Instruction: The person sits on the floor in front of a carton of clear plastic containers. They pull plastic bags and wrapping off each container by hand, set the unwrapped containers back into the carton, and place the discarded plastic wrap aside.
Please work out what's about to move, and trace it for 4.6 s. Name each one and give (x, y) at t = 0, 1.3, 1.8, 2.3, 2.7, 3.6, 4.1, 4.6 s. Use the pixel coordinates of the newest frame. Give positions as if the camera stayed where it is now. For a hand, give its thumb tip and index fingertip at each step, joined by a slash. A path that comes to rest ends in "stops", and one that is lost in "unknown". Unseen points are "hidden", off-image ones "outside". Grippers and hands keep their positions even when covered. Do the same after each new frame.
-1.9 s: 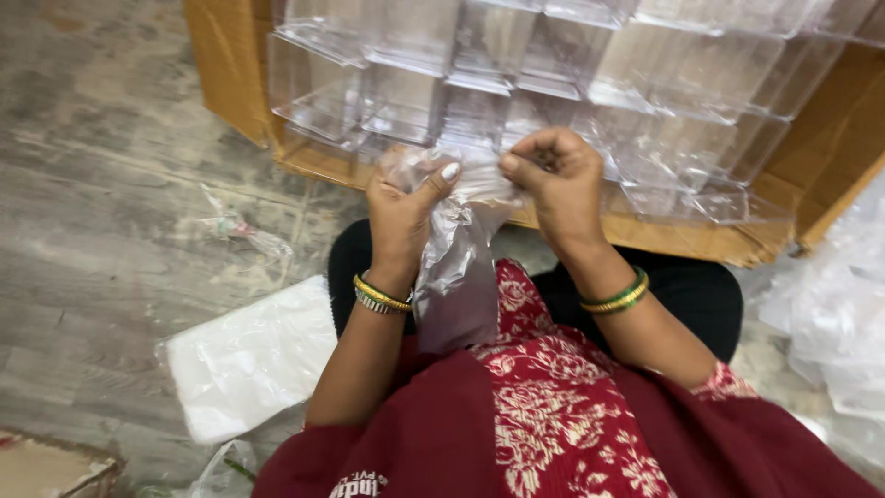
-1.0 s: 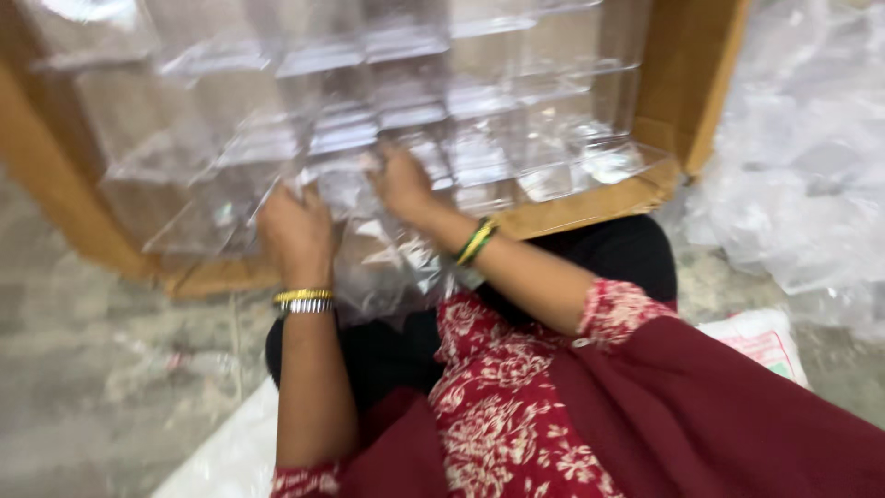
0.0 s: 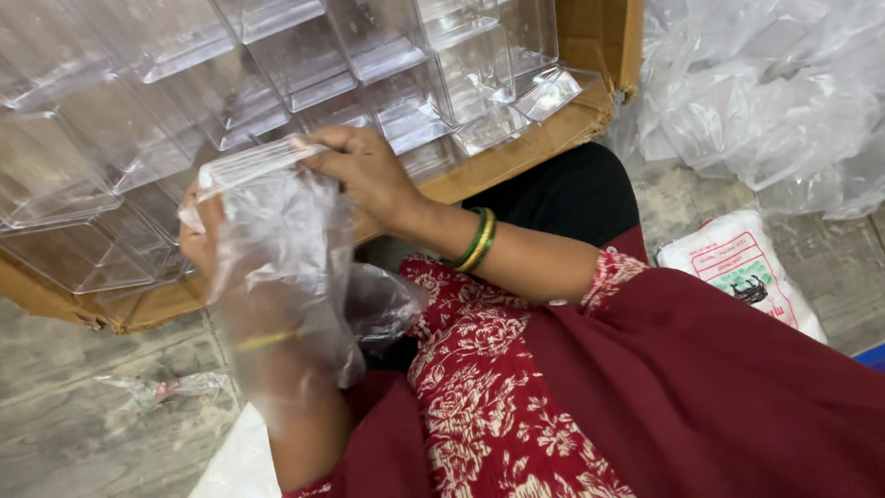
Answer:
clear plastic bag: (283, 263) (697, 87) (744, 96) (744, 96) hidden hidden hidden hidden
clear plastic bag: (376, 304) (484, 260) (482, 189) (449, 202) (460, 274) (428, 278) (434, 271) (432, 219)
left hand: (233, 195)/(252, 194) (426, 181)/(419, 164) (407, 181)/(373, 145) (425, 167)/(420, 164) (385, 142)/(399, 157) (358, 173)/(366, 175) (385, 165)/(382, 154) (388, 147)/(387, 145)
right hand: (303, 157)/(292, 160) (727, 94)/(746, 101) (805, 19)/(849, 47) (456, 192)/(444, 170) (485, 43)/(510, 10) (509, 42)/(524, 28) (453, 74)/(461, 47) (463, 134)/(477, 123)

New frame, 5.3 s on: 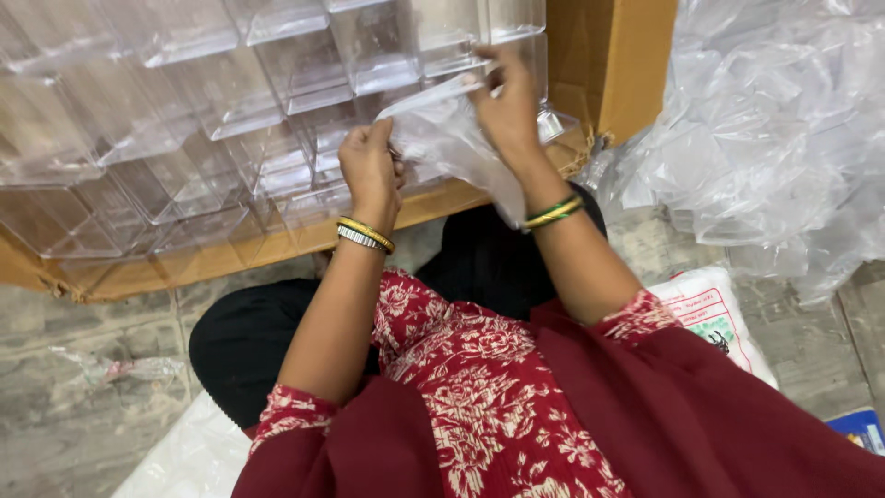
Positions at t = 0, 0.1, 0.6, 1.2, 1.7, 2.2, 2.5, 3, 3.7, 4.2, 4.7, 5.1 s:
clear plastic bag: (449, 138) (447, 133) (496, 202) (590, 318) (682, 176) (683, 178) (683, 178) (683, 178) hidden hidden hidden hidden
clear plastic container: hidden hidden hidden hidden (464, 171) (461, 169) (422, 260) (449, 341) (159, 497) (211, 493) (207, 367) (180, 471)
clear plastic container: hidden hidden hidden (537, 137) (537, 137) (540, 144) (512, 186) (458, 265) (496, 150) (428, 163) (306, 275) (263, 249)
left hand: (389, 121)/(388, 138) (389, 116)/(391, 129) (439, 171)/(450, 177) (502, 199)/(492, 211) (472, 209)/(457, 163) (454, 195)/(433, 160) (378, 259)/(382, 214) (412, 295)/(432, 272) outside outside (257, 389)/(201, 402) (223, 434)/(158, 462)
right hand: (472, 84)/(472, 73) (468, 85)/(459, 85) (540, 150)/(491, 124) (584, 281)/(560, 248) (702, 190)/(713, 193) (545, 193)/(546, 138) (536, 164)/(525, 147) (445, 242)/(437, 223) (493, 162)/(501, 154) (444, 139)/(450, 128) (326, 307)/(295, 266) (299, 265)/(261, 212)

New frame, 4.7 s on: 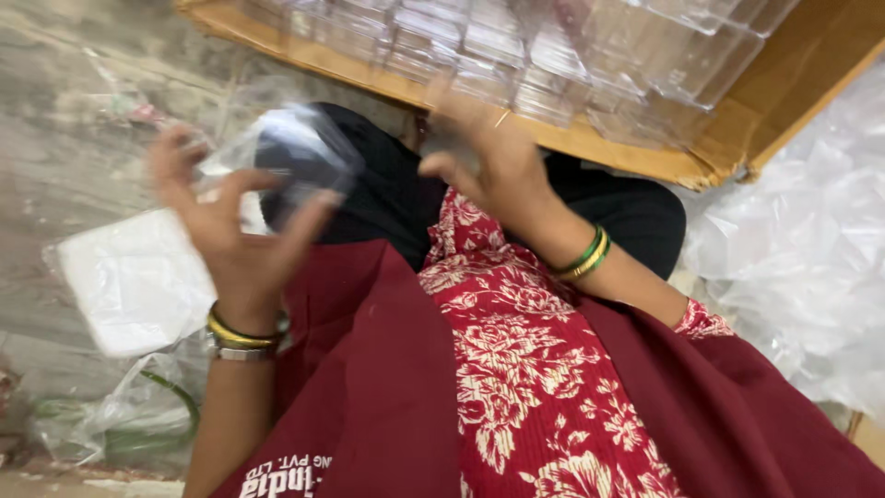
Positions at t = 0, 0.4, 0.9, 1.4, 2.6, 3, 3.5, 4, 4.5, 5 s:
clear plastic container: (283, 159) (175, 245) (192, 259) hidden hidden hidden hidden hidden hidden hidden
clear plastic container: (463, 125) (435, 73) (337, 31) hidden hidden hidden hidden hidden hidden hidden
clear plastic box: hidden hidden hidden hidden hidden hidden outside (461, 97) (544, 161) (520, 154)
left hand: (315, 209)/(263, 189) (231, 235)/(157, 224) (189, 256)/(161, 236) (130, 221)/(104, 180) (63, 273)/(61, 246) (249, 83)/(168, 0) (328, 17)/outside (487, 162)/outside (519, 120)/(542, 98) (527, 144)/(522, 93)
right hand: (429, 171)/(440, 112) (432, 115)/(439, 38) (353, 79)/outside (255, 112)/(241, 37) (301, 21)/outside (312, 20)/outside (404, 23)/outside (487, 98)/(504, 28) (579, 138)/(594, 109) (561, 177)/(630, 85)

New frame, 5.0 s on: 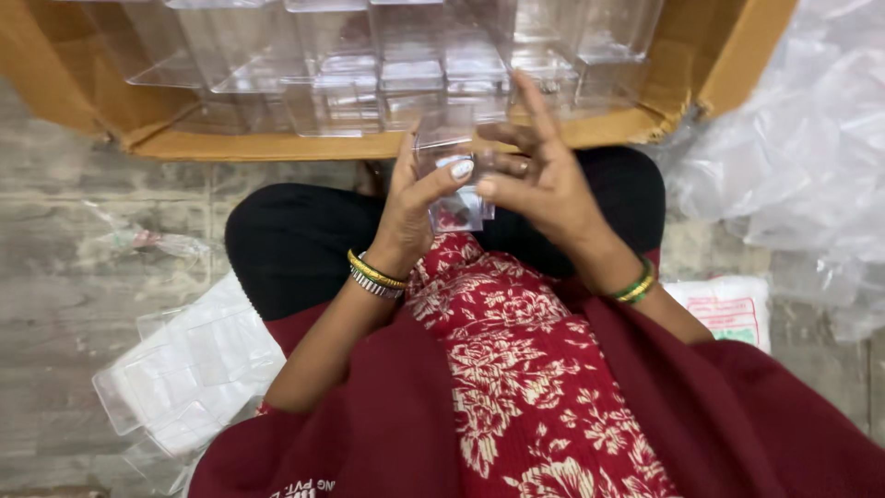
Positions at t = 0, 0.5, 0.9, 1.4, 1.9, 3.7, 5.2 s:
clear plastic box: (454, 173) (460, 169) (455, 174) (444, 173) (447, 191) hidden (416, 168)
left hand: (453, 164)/(444, 115) (444, 153)/(442, 114) (440, 155)/(441, 113) (431, 155)/(433, 109) (446, 173)/(431, 117) unknown
right hand: (491, 184)/(532, 75) (483, 189)/(512, 86) (477, 207)/(481, 109) (467, 213)/(480, 108) (466, 228)/(466, 117) (563, 247)/(569, 181) (448, 236)/(479, 102)

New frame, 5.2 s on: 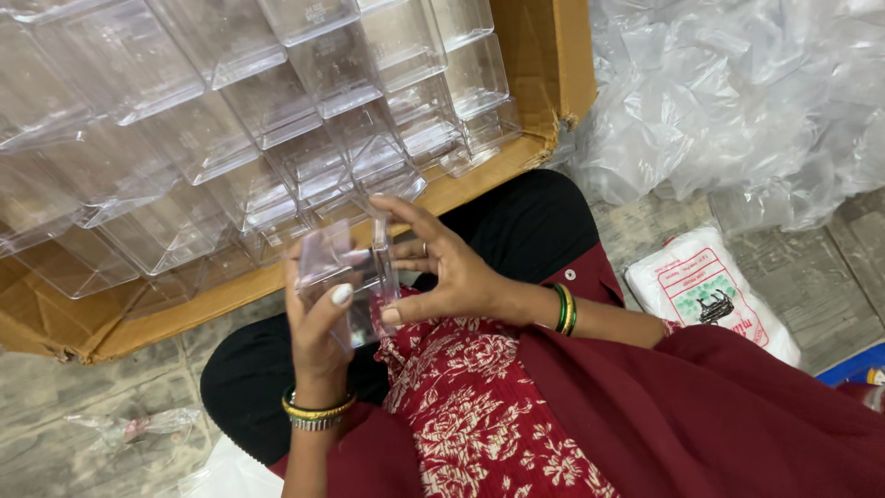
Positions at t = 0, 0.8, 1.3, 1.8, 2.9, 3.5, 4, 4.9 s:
clear plastic box: (346, 277) (370, 297) (380, 286) (380, 282) (280, 223) hidden hidden hidden
left hand: (339, 293)/(317, 233) (359, 304)/(343, 245) (371, 291)/(350, 234) (375, 295)/(350, 227) (288, 231)/(264, 219) outside/(212, 497) outside (228, 493)/outside
right hand: (392, 322)/(375, 206) (416, 346)/(382, 238) (430, 331)/(392, 229) (430, 333)/(394, 224) outside (498, 147)/(486, 142) (415, 208)/(408, 202) (422, 228)/(410, 218)

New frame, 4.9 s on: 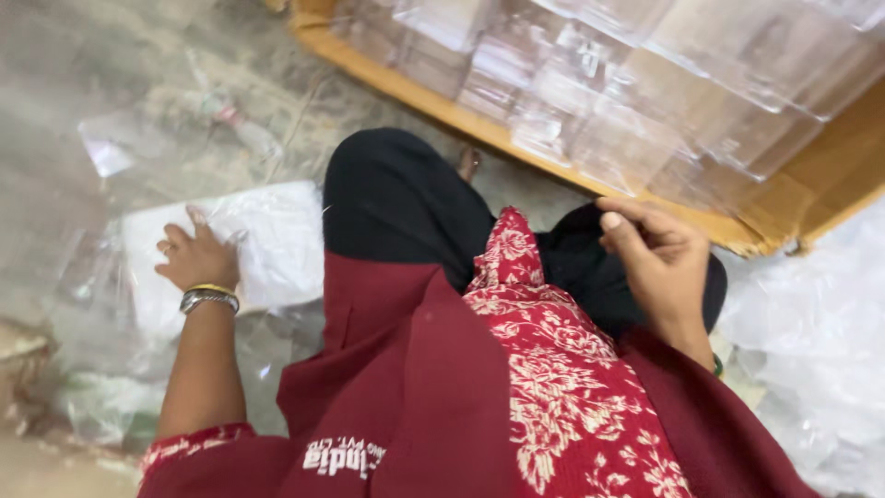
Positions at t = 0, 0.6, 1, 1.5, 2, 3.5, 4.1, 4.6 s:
bunch of white plastic bags: (242, 252) (237, 253) (229, 249) (233, 249) (229, 252) (145, 212) (562, 213) (564, 171)
left hand: (234, 235)/(194, 205) (194, 235)/(192, 235) (183, 232)/(182, 240) (187, 242)/(185, 245) (194, 255)/(185, 252) (101, 277)/(88, 260) (555, 157)/(568, 143) (475, 112)/(451, 154)
right hand: (612, 220)/(608, 205) (603, 221)/(598, 206) (601, 221)/(596, 206) (596, 220)/(591, 205) (595, 219)/(591, 204) (587, 220)/(581, 205) (539, 211)/(563, 147) (612, 176)/(599, 137)

